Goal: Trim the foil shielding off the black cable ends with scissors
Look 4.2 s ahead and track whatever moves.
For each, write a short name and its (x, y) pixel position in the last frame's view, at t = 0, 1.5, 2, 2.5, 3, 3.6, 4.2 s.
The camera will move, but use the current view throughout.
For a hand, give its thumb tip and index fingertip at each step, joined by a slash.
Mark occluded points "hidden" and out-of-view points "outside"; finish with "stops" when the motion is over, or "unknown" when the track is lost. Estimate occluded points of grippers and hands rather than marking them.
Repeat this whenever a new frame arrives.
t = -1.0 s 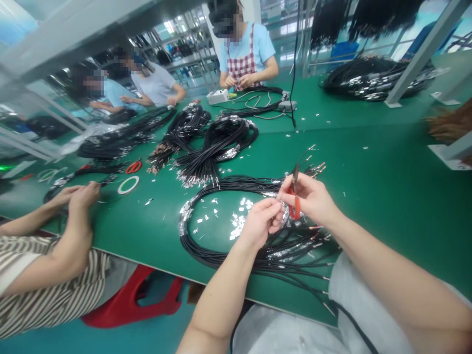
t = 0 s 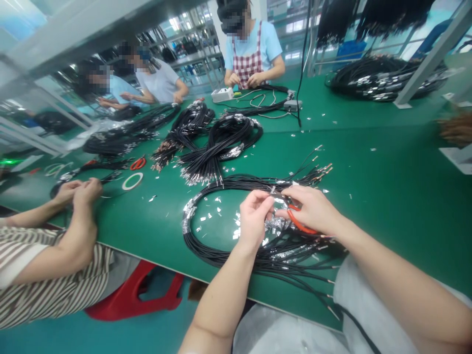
red-handled scissors: (294, 213) (302, 205) (294, 215) (291, 212) (298, 215) (300, 214) (330, 185)
left hand: (272, 196)/(268, 198) (284, 202)/(283, 206) (280, 202)/(279, 198) (275, 199)/(278, 205) (266, 192)/(263, 199) (267, 195)/(263, 202) (291, 250)/(276, 216)
right hand: (277, 209)/(281, 198) (286, 196)/(288, 195) (270, 211)/(283, 201) (273, 206)/(284, 199) (277, 219)/(284, 221) (280, 217)/(286, 224) (310, 171)/(314, 175)

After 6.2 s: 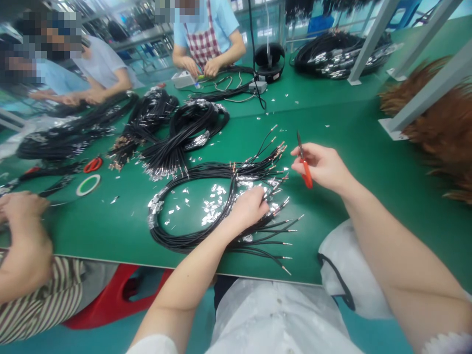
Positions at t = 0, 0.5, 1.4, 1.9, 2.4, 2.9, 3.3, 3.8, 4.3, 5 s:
red-handled scissors: (304, 164) (300, 166) (265, 185) (263, 186) (259, 189) (260, 192) (261, 189) (280, 169) (278, 167) (264, 186)
looped bunch of black cables: (214, 210) (212, 211) (203, 211) (202, 212) (202, 211) (203, 212) (204, 212) (205, 211) (202, 210) (199, 212)
left hand: (264, 201)/(265, 203) (272, 221)/(268, 217) (245, 180)/(241, 181) (253, 193)/(243, 189) (249, 193)/(242, 197) (224, 179)/(210, 164) (254, 192)/(252, 180) (252, 181)/(254, 184) (271, 205)/(264, 202) (259, 193)/(252, 185)
right hand: (291, 166)/(292, 157) (290, 170)/(289, 160) (249, 186)/(255, 177) (248, 183)/(255, 175) (245, 187)/(255, 172) (244, 189)/(256, 175) (246, 187)/(256, 174) (264, 167)/(275, 157) (261, 164)/(269, 154) (248, 186)/(257, 175)

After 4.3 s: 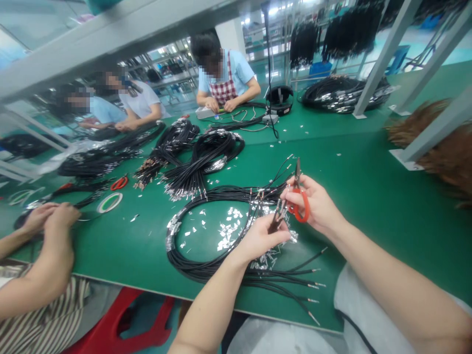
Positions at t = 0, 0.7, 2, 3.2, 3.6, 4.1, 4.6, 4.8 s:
red-handled scissors: (299, 197) (286, 214) (287, 206) (283, 211) (282, 227) (286, 224) (291, 218) (289, 217)
left hand: (293, 234)/(284, 230) (280, 221)/(272, 212) (275, 215)/(270, 216) (272, 213)/(266, 214) (262, 211)/(255, 212) (259, 209)/(253, 212) (273, 217)/(269, 220) (272, 218)/(272, 221)
right hand: (285, 194)/(290, 183) (270, 213)/(278, 202) (274, 205)/(284, 196) (270, 205)/(279, 199) (266, 226)/(270, 213) (268, 219)/(273, 212) (268, 211)/(276, 207) (269, 210)/(275, 206)

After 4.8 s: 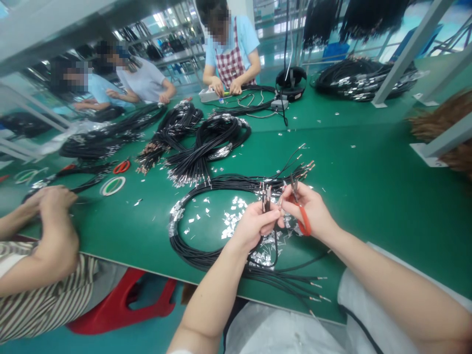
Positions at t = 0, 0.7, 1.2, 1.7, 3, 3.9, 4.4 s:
red-handled scissors: (301, 210) (299, 211) (288, 225) (289, 221) (289, 212) (305, 212) (306, 194)
left hand: (283, 211)/(281, 214) (278, 206)/(274, 207) (271, 198)/(267, 199) (272, 200)/(269, 199) (269, 194)/(270, 200) (268, 195)/(270, 197) (284, 207)/(284, 207)
right hand: (279, 203)/(285, 199) (276, 203)/(285, 200) (272, 214)/(277, 212) (270, 213)/(279, 210) (271, 206)/(286, 201) (284, 204)/(287, 208) (287, 192)/(296, 186)

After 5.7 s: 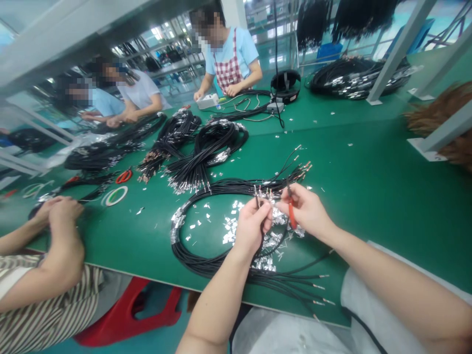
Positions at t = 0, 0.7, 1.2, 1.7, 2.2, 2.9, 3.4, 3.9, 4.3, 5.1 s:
red-handled scissors: (291, 209) (291, 217) (302, 210) (297, 214) (297, 209) (285, 220) (284, 218) (294, 223) (295, 222) (299, 195)
left hand: (271, 202)/(269, 208) (263, 200)/(261, 205) (279, 209)/(276, 213) (279, 206)/(270, 209) (277, 208)/(276, 211) (268, 199)/(263, 201) (273, 202)/(273, 207) (260, 199)/(258, 205) (261, 202)/(258, 207) (272, 202)/(275, 209)
right hand: (274, 205)/(283, 200) (274, 213)/(279, 207) (279, 202)/(287, 199) (278, 206)/(284, 199) (281, 201)/(287, 199) (265, 219)/(281, 210) (267, 213)/(280, 209) (270, 225)/(287, 233) (275, 221)/(280, 234) (284, 194)/(288, 183)

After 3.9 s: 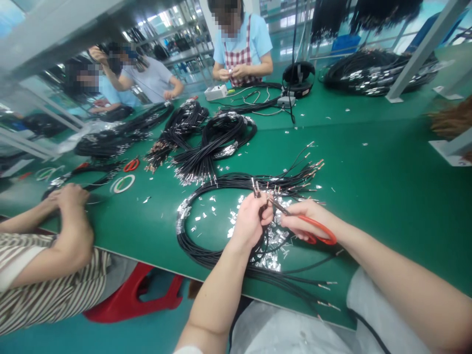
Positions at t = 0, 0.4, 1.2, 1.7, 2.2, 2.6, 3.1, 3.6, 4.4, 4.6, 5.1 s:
red-handled scissors: (304, 222) (305, 222) (311, 194) (320, 188) (319, 190) (309, 197) (309, 197) (303, 206) (301, 212) (295, 218) (296, 218)
left hand: (269, 196)/(267, 202) (271, 198)/(267, 204) (281, 199)/(284, 207) (300, 223)/(295, 216) (289, 206)/(286, 208) (291, 205)/(284, 208) (287, 204)/(281, 207) (287, 204)/(277, 209) (278, 199)/(274, 203) (273, 197)/(271, 200) (279, 200)/(272, 204)
right hand: (279, 222)/(296, 232) (285, 219)/(289, 232) (296, 192)/(300, 181) (303, 185)/(307, 176) (301, 189)/(305, 178) (291, 197)/(296, 187) (291, 195)/(295, 183) (285, 199)/(290, 192) (283, 202)/(289, 195) (279, 214)/(284, 205) (279, 213)/(283, 204)

